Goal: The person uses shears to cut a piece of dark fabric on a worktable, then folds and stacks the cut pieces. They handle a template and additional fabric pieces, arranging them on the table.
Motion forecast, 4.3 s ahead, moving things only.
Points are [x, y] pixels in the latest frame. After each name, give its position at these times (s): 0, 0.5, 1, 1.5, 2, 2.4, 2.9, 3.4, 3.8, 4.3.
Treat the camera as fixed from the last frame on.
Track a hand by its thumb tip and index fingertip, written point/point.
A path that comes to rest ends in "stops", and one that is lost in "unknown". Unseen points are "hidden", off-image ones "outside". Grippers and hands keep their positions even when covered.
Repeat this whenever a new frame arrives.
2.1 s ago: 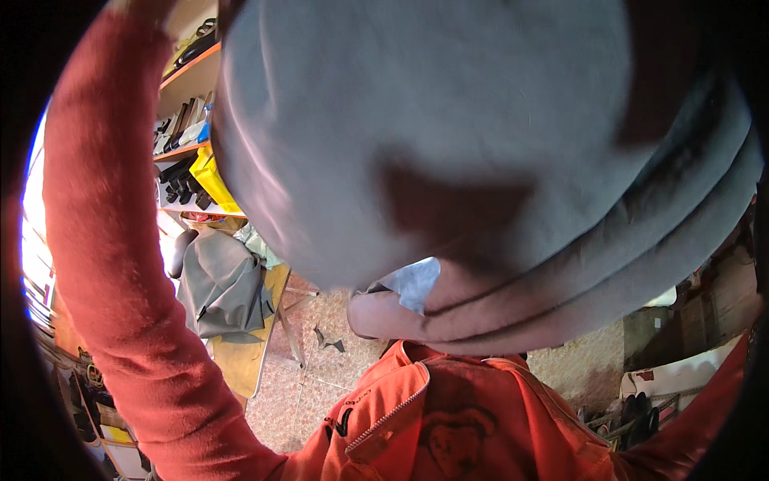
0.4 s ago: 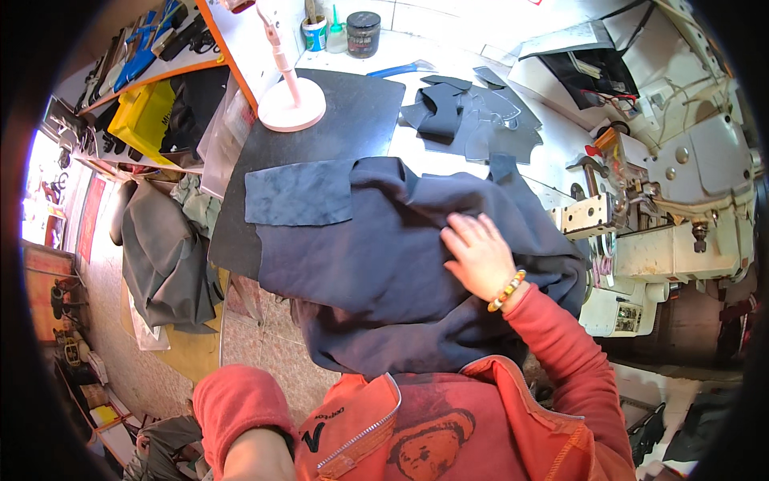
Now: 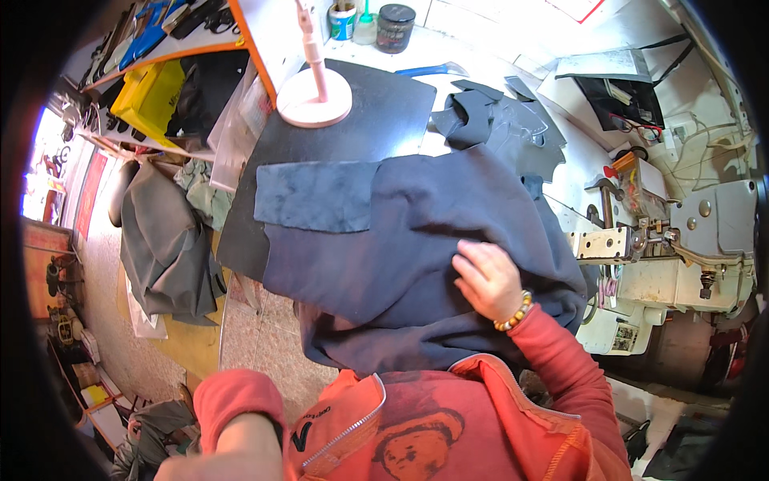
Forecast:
large dark navy fabric sheet: [421, 259] [459, 258] [459, 245] [448, 235] [432, 260] stops
grey tulip-shaped template: [523, 120] [523, 120] [524, 104] [530, 83] [372, 167] [376, 162] [369, 192] [354, 189] [350, 184] [355, 182]
right hand: [462, 281]/[460, 260] [476, 311]/[486, 299] [528, 107]/[528, 108] [524, 95]/[536, 82] [403, 230]/[401, 209] [427, 147]/[432, 138] [414, 183]/[421, 163] [404, 182]/[410, 168] [405, 163]/[411, 160] [410, 150]/[416, 138]

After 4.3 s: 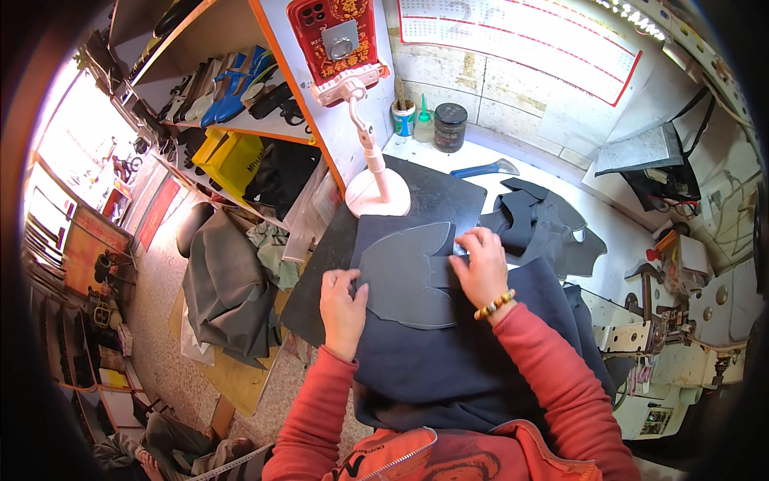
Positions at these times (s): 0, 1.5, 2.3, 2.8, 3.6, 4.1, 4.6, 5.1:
large dark navy fabric sheet: [451, 343] [474, 351] [471, 346] [465, 353] stops
grey tulip-shaped template: [408, 275] hidden [406, 265] [398, 261] [400, 269] [404, 271] [399, 280] [399, 281]
thin marking pen with blue tip: hidden hidden hidden hidden hidden hidden [681, 318] [623, 318]
left hand: [362, 286]/[354, 271] [423, 384]/[426, 332] [372, 286]/[369, 254] [365, 288]/[363, 254] [381, 311]/[372, 266] [387, 321]/[398, 302] [370, 322]/[382, 308] [367, 319]/[375, 309]
right hand: [458, 252]/[463, 241] [455, 306]/[442, 302] [580, 377]/[577, 369] [628, 349]/[632, 346] [652, 343]/[655, 345] [643, 322]/[641, 319] [669, 326]/[672, 316] [601, 417]/[602, 403]

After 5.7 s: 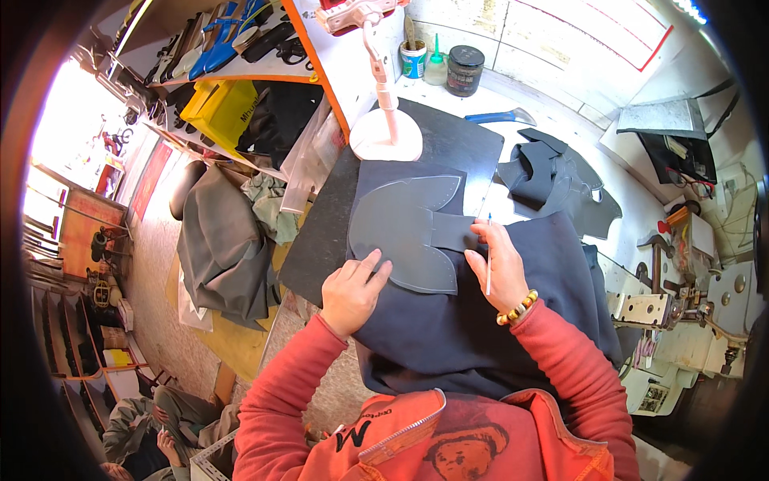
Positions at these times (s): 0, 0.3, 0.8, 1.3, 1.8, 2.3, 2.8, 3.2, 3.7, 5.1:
grey tulip-shaped template: [411, 233] [410, 233] [413, 230] [413, 229] [411, 231] [412, 233] [415, 228] [423, 235] [428, 259] [428, 259]
thin marking pen with blue tip: [489, 257] [488, 254] [488, 249] [487, 252] [486, 255] [485, 257] [459, 286] [474, 237] [396, 194] [445, 183]
left hand: [375, 278]/[387, 264] [375, 279]/[388, 265] [379, 276]/[387, 259] [379, 273]/[383, 256] [379, 281]/[384, 259] [376, 282]/[382, 266] [405, 256]/[410, 222] [428, 235]/[414, 198] [429, 245]/[424, 206] [434, 242]/[421, 204]
right hand: [470, 253]/[475, 229] [471, 247]/[473, 226] [475, 240]/[474, 221] [473, 243]/[472, 224] [471, 246]/[472, 227] [471, 251]/[470, 231] [451, 286]/[441, 266] [452, 232]/[443, 222] [373, 201]/[372, 201] [426, 183]/[428, 185]

